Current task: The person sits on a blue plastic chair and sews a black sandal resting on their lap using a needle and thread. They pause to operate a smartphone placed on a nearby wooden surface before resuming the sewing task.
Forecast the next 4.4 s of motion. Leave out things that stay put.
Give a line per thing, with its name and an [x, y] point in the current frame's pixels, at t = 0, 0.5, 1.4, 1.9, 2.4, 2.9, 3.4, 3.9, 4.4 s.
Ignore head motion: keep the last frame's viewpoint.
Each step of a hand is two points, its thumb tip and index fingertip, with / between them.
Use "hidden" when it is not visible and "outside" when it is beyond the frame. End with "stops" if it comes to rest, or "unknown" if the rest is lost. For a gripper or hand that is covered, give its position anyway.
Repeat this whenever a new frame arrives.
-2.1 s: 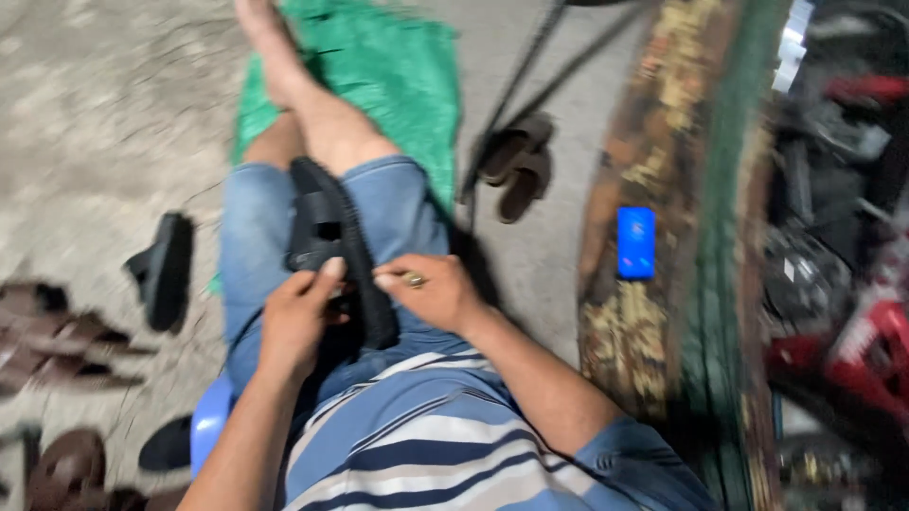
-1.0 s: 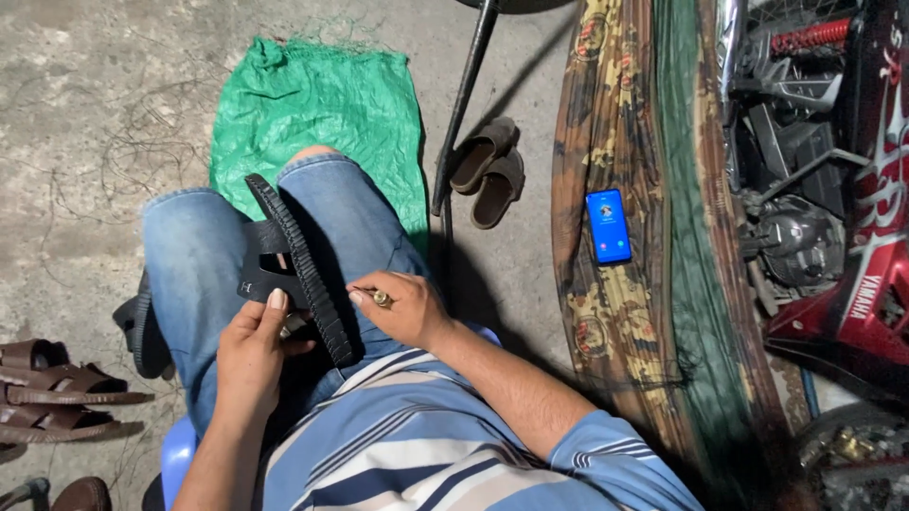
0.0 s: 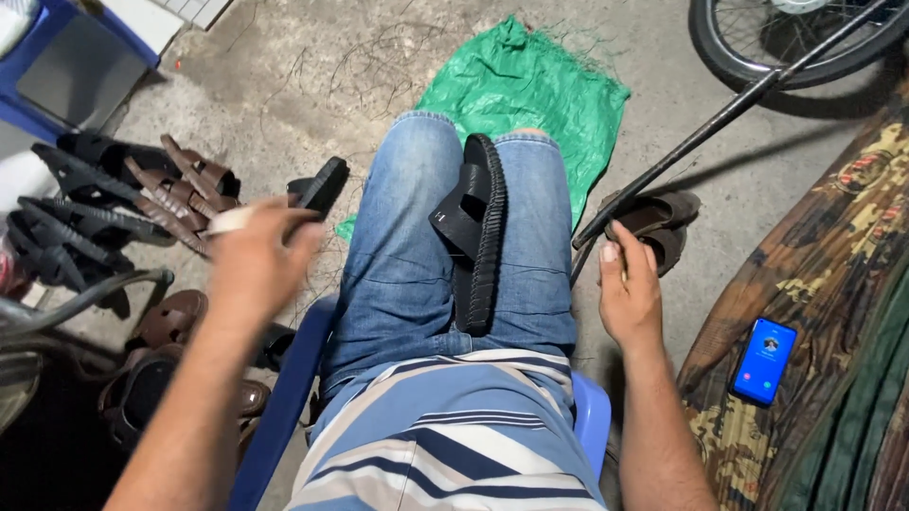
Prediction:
black slide sandal: [474, 227] [478, 218] [495, 205] [486, 227] [470, 224] [479, 218] [472, 220] [475, 223] [475, 214]
left hand: [321, 240]/[310, 221] [468, 281]/[456, 243] [503, 279]/[501, 247] [433, 310]/[433, 304] [459, 266]/[458, 256] [473, 272]/[498, 237] [473, 287]/[485, 238] [462, 292]/[479, 246] [471, 284]/[473, 252]
right hand: [604, 254]/[609, 229] [511, 274]/[494, 259] [516, 279]/[504, 261] [519, 280]/[503, 263] [504, 269]/[492, 255] [535, 276]/[511, 253] [664, 321]/[664, 320] [728, 377]/[792, 380] [732, 378]/[782, 392]

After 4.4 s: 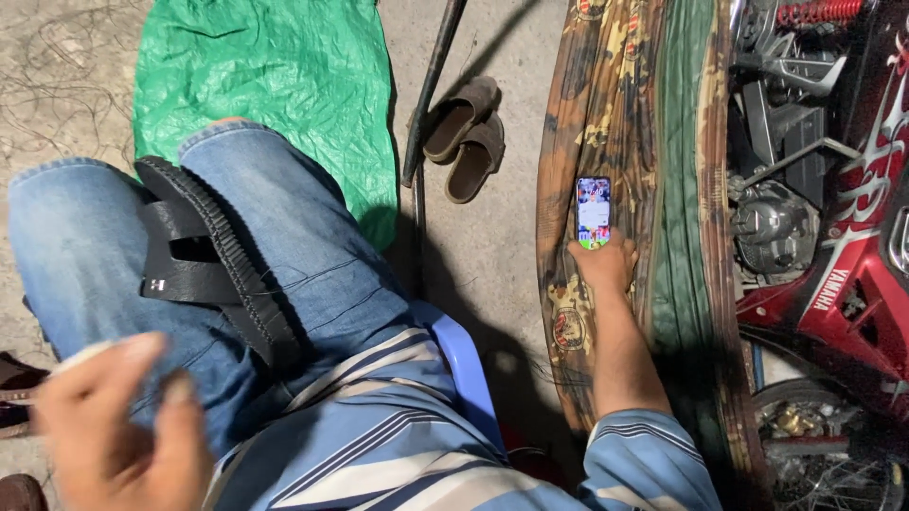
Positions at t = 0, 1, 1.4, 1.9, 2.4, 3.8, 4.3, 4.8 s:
black smartphone: [594, 213] [578, 212] [424, 233] [360, 254] [350, 260] [339, 265] [348, 261] [353, 283]
wooden-handled sewing awl: hidden [591, 272] [468, 314] [424, 327] [417, 328] [410, 332] [416, 323] [439, 283]
left hand: [179, 375]/[148, 343] [370, 346]/[388, 315] [421, 305]/[392, 231] [321, 265]/[348, 252] [317, 270]/[340, 276] [329, 287]/[332, 284] [306, 291]/[335, 269] [316, 299]/[349, 289]
right hand: [573, 245]/[615, 233] [594, 234]/[591, 231] [471, 256]/[459, 260] [420, 275]/[399, 279] [404, 278]/[394, 278] [388, 291]/[389, 269] [399, 278]/[395, 258] [413, 263]/[413, 226]

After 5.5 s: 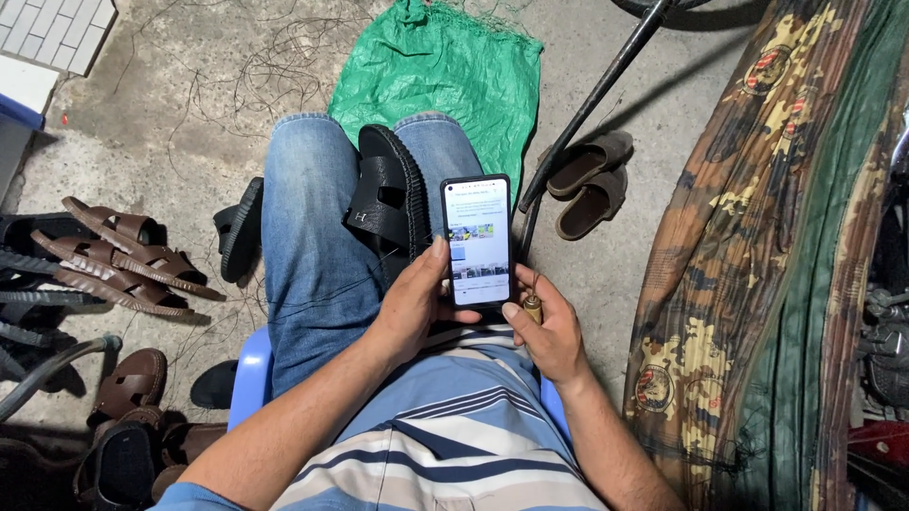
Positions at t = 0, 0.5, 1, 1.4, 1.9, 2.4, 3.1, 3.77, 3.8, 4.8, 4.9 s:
black smartphone: [477, 241] [482, 245] [484, 251] [494, 263] [500, 270] [493, 263] [494, 266] [497, 265] [497, 265] [489, 261] [494, 267]
wooden-handled sewing awl: [530, 309] [521, 305] [542, 297] [557, 271] [553, 258] [555, 264] [552, 264] [548, 265] [549, 265] [546, 287] [560, 270]
left hand: [447, 238]/[475, 242] [451, 240]/[479, 245] [455, 246]/[479, 249] [467, 258]/[489, 260] [478, 272]/[498, 276] [473, 260]/[492, 263] [473, 258]/[493, 266] [474, 260]/[492, 264] [474, 260]/[492, 263] [462, 256]/[484, 258] [470, 264]/[490, 265]
right hand: [509, 307]/[517, 268] [488, 299]/[510, 262] [516, 288]/[526, 251] [534, 258]/[542, 223] [518, 242]/[536, 223] [532, 247]/[542, 214] [532, 250]/[542, 215] [524, 250]/[536, 222] [525, 251]/[537, 223] [519, 276]/[529, 242] [533, 259]/[544, 226]

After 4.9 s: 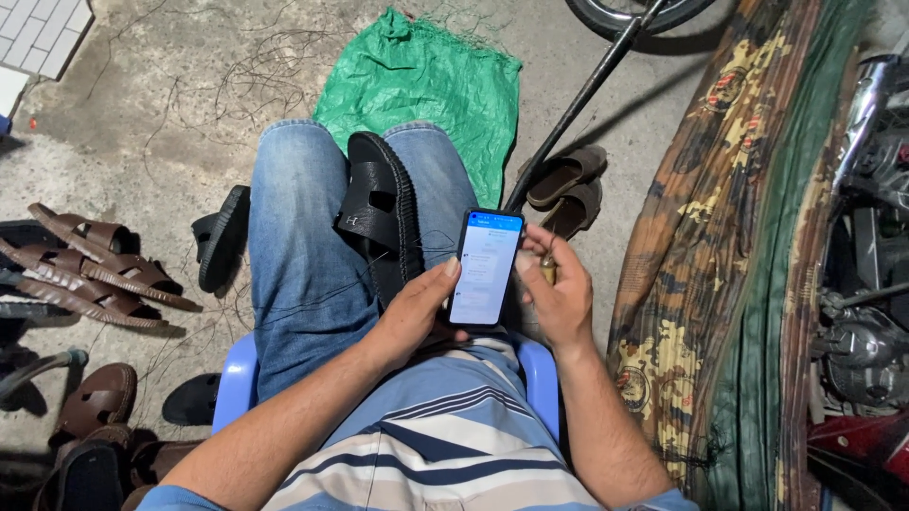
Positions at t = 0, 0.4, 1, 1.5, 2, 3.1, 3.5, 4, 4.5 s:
black smartphone: [484, 268] [493, 275] [504, 260] [509, 257] [545, 263] [676, 282] stops
wooden-handled sewing awl: [547, 271] [546, 252] [529, 315] [534, 309] [550, 314] [685, 322] [687, 316] [689, 323] [687, 327]
left hand: [464, 264]/[481, 267] [477, 277]/[496, 278] [473, 258]/[486, 261] [473, 263]/[489, 257] [499, 296]/[512, 276] [478, 289]/[494, 286] [478, 291]/[494, 286] [479, 298]/[495, 291] [355, 292]/[366, 283]
right hand: [521, 260]/[531, 230] [516, 237]/[530, 221] [500, 301]/[522, 269] [508, 300]/[529, 264] [505, 310]/[559, 264] [669, 304]/[697, 304] [662, 301]/[696, 303] [671, 305]/[698, 305] [670, 309]/[696, 309]

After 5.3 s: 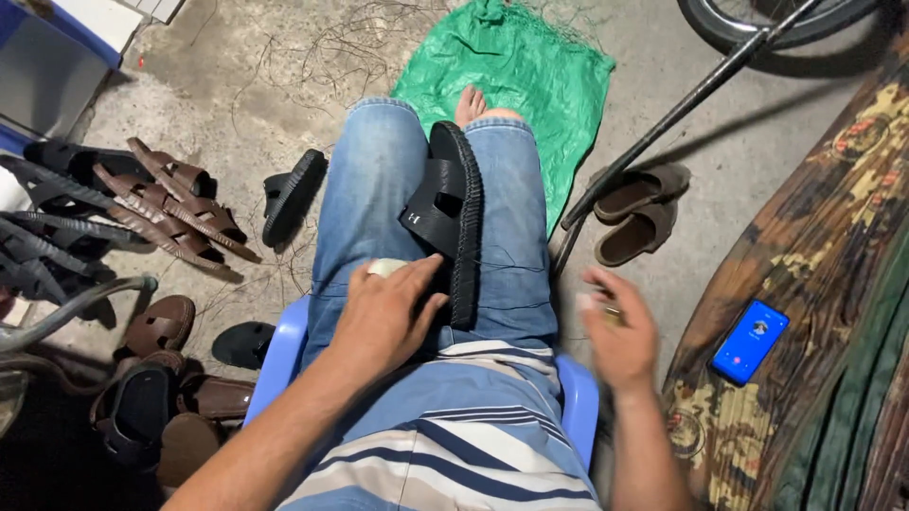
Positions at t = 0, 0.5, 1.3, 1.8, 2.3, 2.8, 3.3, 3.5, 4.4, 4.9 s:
wooden-handled sewing awl: [609, 309] [538, 257] hidden hidden [524, 257] [519, 267] [579, 304] [698, 321] [752, 388] [750, 389]
left hand: [439, 298]/[440, 261] [441, 275]/[436, 252] [457, 278]/[461, 269] [438, 273]/[443, 259] [427, 292]/[431, 280] [441, 265]/[450, 270] [319, 253]/[316, 242] [362, 267]/[366, 253] [402, 254]/[406, 248] [433, 266]/[421, 239]
right hand: [588, 296]/[599, 269] [505, 252]/[503, 249] [652, 226]/[638, 218] [520, 262]/[516, 244] [488, 258]/[486, 244] [484, 255]/[479, 248] [552, 293]/[548, 280] [682, 311]/[695, 299] [740, 356]/[751, 376] [736, 359]/[752, 376]

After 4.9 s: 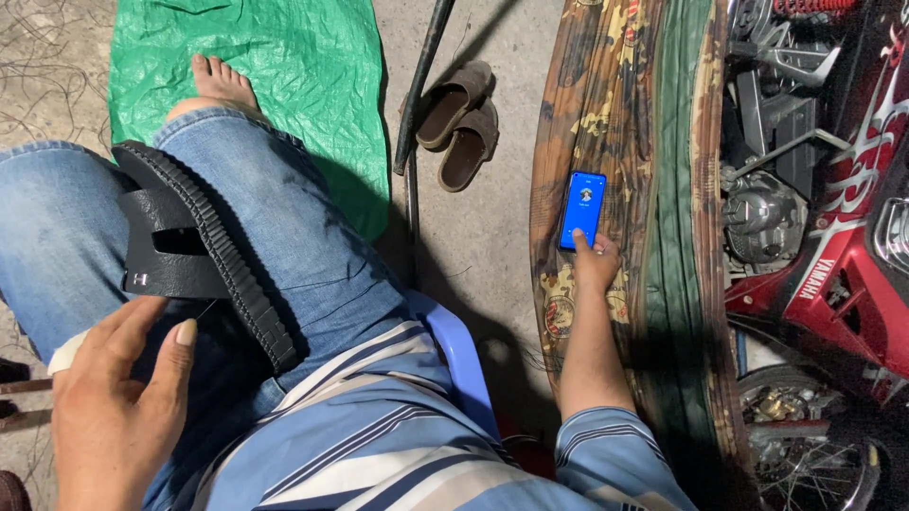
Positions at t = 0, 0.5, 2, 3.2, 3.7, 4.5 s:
black smartphone: [582, 212] [581, 211] [583, 210] [579, 196] [357, 208] [333, 215]
wooden-handled sewing awl: [599, 250] [599, 248] [599, 244] [588, 244] [430, 263] [421, 272]
left hand: [186, 330]/[161, 303] [181, 309]/[181, 306] [193, 285]/[210, 290] [91, 339]/[114, 333] [340, 241]/[338, 200] [310, 241]/[315, 199]
right hand: [579, 230]/[597, 237] [581, 229]/[596, 237] [573, 228]/[596, 237] [559, 230]/[572, 228] [372, 277]/[416, 202] [390, 260]/[405, 222]

